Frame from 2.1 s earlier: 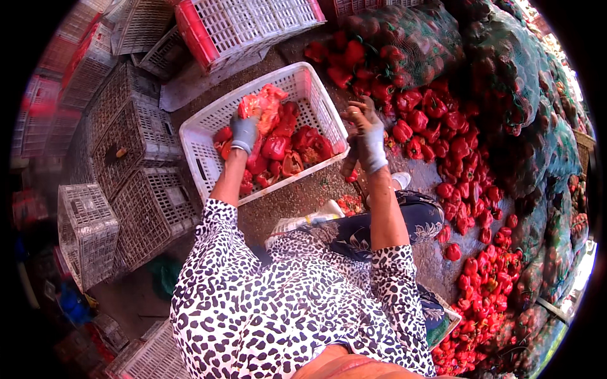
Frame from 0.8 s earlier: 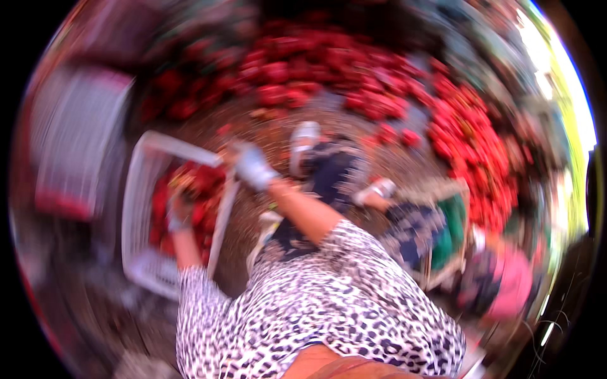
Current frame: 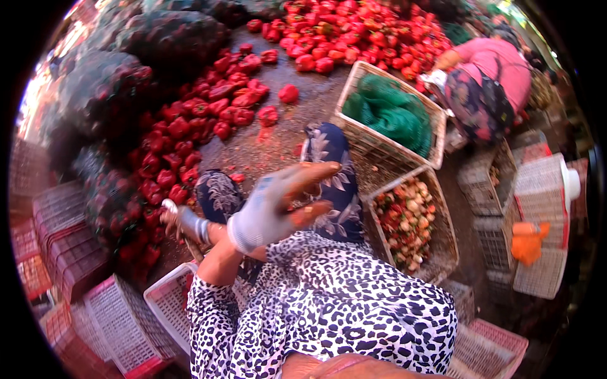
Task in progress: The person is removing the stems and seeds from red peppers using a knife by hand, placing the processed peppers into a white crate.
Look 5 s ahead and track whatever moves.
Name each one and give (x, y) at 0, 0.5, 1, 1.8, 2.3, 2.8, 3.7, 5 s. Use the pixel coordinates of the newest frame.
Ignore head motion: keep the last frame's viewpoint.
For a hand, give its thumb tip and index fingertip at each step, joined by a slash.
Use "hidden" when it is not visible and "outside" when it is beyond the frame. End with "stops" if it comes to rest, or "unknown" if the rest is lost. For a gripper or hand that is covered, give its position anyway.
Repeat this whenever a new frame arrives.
small curved knife with wooden handle: (186, 237) (252, 143) (265, 120) (253, 113) (211, 82) (110, 255) (170, 237) (291, 130)
red pepper: hidden (238, 96) (238, 96) (234, 96) (210, 108) (127, 249) (192, 293) hidden
left hand: (324, 205)/(331, 159) (193, 142)/(195, 130) (178, 156)/(186, 154) (177, 171)/(185, 165) (205, 157)/(166, 145) (128, 252)/(107, 270) (178, 300)/(174, 306) (230, 119)/(226, 109)
right hand: (147, 195)/(144, 204) (238, 125)/(240, 122) (257, 104)/(259, 108) (245, 96)/(250, 98) (209, 88)/(214, 84) (116, 260)/(120, 250) (146, 232)/(151, 232) (281, 124)/(279, 122)

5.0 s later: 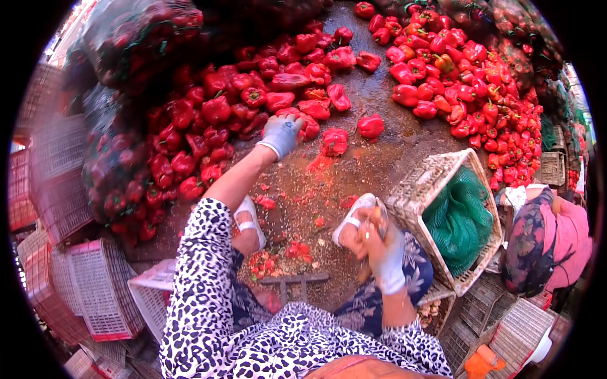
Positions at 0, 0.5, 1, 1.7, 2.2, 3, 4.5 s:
small curved knife with wooden handle: (374, 242) (381, 241) (375, 230) (339, 238) (349, 248) (417, 302) (353, 240)
red pepper: (314, 109) (322, 109) (330, 138) (316, 205) (312, 203) (275, 228) (298, 239)
pepper core with seeds: hidden hidden hidden hidden (328, 200) (436, 273) hidden
pepper stem piece: hidden hidden hidden hidden hidden (288, 204) (357, 206)
left hand: (299, 136)/(300, 121) (317, 113)/(320, 102) (319, 141)/(325, 128) (304, 196)/(318, 185) (286, 187)/(299, 178) (264, 243)/(276, 218) (287, 246)/(294, 227)
right hand: (367, 228)/(364, 216) (379, 234)/(377, 225) (362, 221)/(371, 210) (328, 212)/(326, 212) (340, 222)/(341, 227) (431, 287)/(438, 269) (353, 212)/(359, 196)

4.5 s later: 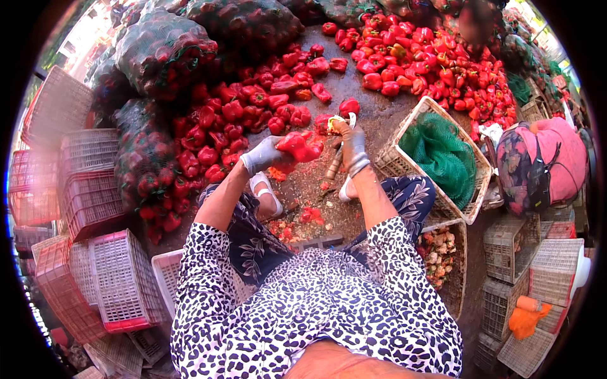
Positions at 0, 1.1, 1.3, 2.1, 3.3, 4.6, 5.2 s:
small curved knife with wooden handle: (340, 152) (420, 142) (331, 181) (292, 128) (293, 109) (274, 138) (267, 158)
red pepper: (286, 113) (286, 113) (286, 113) (286, 113) (287, 116) (262, 160) (258, 154)
left hand: (293, 159)/(297, 149) (203, 197)/(200, 188) (241, 165)/(238, 158) (274, 170)/(273, 165) (272, 181)/(270, 178) (254, 155)/(255, 157) (249, 152)/(256, 154)
right hand: (332, 125)/(336, 121) (424, 120)/(416, 125) (324, 170)/(322, 170) (288, 115)/(289, 117) (292, 113)/(294, 106) (268, 141)/(274, 141) (266, 163)/(264, 152)

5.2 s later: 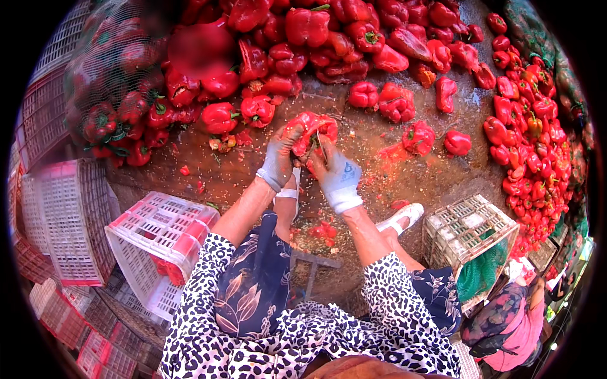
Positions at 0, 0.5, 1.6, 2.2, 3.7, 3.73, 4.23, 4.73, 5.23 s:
small curved knife with wooden handle: (322, 152) (311, 146) (472, 314) hidden (421, 231) (420, 234) (390, 285) (389, 347) (382, 337)
red pepper: (311, 134) (314, 139) (176, 248) hidden hidden hidden hidden hidden hidden
red pepper: (363, 95) (363, 95) (363, 95) (363, 95) (419, 207) (421, 217) (424, 318) (387, 345) (384, 337)
left hand: (299, 126)/(306, 128) (299, 132)/(307, 135) (181, 258)/(176, 250) (195, 217)/(189, 201) (399, 218)/(419, 169) (400, 228)/(425, 178) (413, 329)/(441, 262) (378, 344)/(407, 298) (359, 336)/(398, 299)
right hand: (316, 158)/(322, 138) (321, 152)/(321, 143) (502, 297)/(501, 290) (462, 329)/(468, 327) (407, 239)/(442, 214) (408, 241)/(446, 216) (378, 287)/(414, 271) (399, 351)/(400, 322) (395, 338)/(397, 310)

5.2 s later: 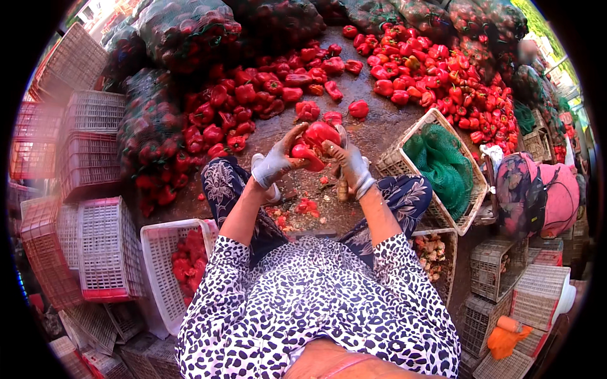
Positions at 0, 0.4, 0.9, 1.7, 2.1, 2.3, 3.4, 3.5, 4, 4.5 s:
small curved knife with wooden handle: (342, 178) (332, 179) (322, 193) (359, 165) (474, 235) (452, 214) (335, 126) (333, 126) (320, 122) (307, 126)
red pepper: (316, 145) (321, 146) (310, 154) (291, 151) (143, 208) (161, 243) hidden hidden hidden hidden
red pepper: (307, 111) (307, 111) (307, 111) (307, 111) (307, 111) (307, 111) (314, 118) (316, 119) (305, 114) (286, 123)
left hand: (310, 165)/(306, 125) (323, 172)/(316, 136) (300, 165)/(295, 152) (289, 148)/(293, 143) (141, 209)/(136, 204) (157, 244)/(148, 240) (279, 135)/(280, 137) (284, 138)/(285, 140) (282, 136)/(283, 139) (276, 126)/(273, 126)
right hand: (326, 144)/(324, 143) (317, 155)/(316, 156) (308, 165)/(314, 164) (355, 145)/(354, 144) (466, 225)/(469, 223) (446, 259)/(455, 259) (324, 114)/(330, 116) (323, 114)/(329, 117) (307, 112)/(314, 109) (295, 123)/(289, 120)

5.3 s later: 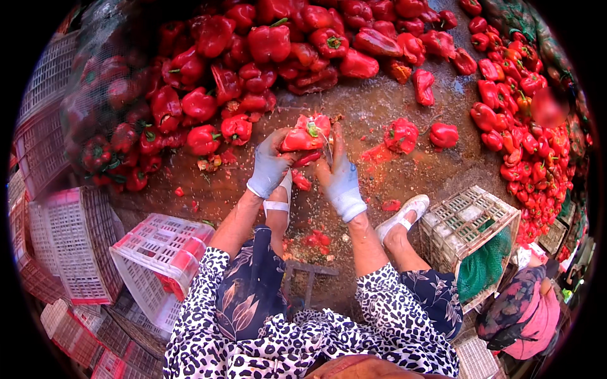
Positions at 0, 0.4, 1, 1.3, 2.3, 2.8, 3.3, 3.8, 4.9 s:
small curved knife with wooden handle: (329, 153) (307, 207) (313, 186) (346, 177) (343, 148) (330, 162) (335, 150) (327, 159) (496, 285)
red pepper: (306, 140) (312, 149) (302, 144) (293, 149) (301, 162) (296, 177) (307, 180) (304, 182) (132, 258)
pepper core with seeds: hidden hidden hidden hidden (330, 146) (307, 143) (329, 161) (325, 168) (513, 260)
left hand: (302, 152)/(297, 133) (293, 161)/(301, 145) (296, 140)/(296, 127) (286, 144)/(288, 131) (284, 150)/(297, 138) (295, 176)/(310, 160) (317, 184)/(318, 157) (313, 181)/(313, 160) (139, 271)/(122, 261)
right hand: (321, 163)/(340, 126) (298, 179)/(311, 162) (312, 174)/(314, 166) (331, 171)/(343, 149) (325, 171)/(328, 132) (315, 170)/(316, 149) (323, 178)/(332, 146) (319, 180)/(323, 150) (506, 263)/(523, 254)

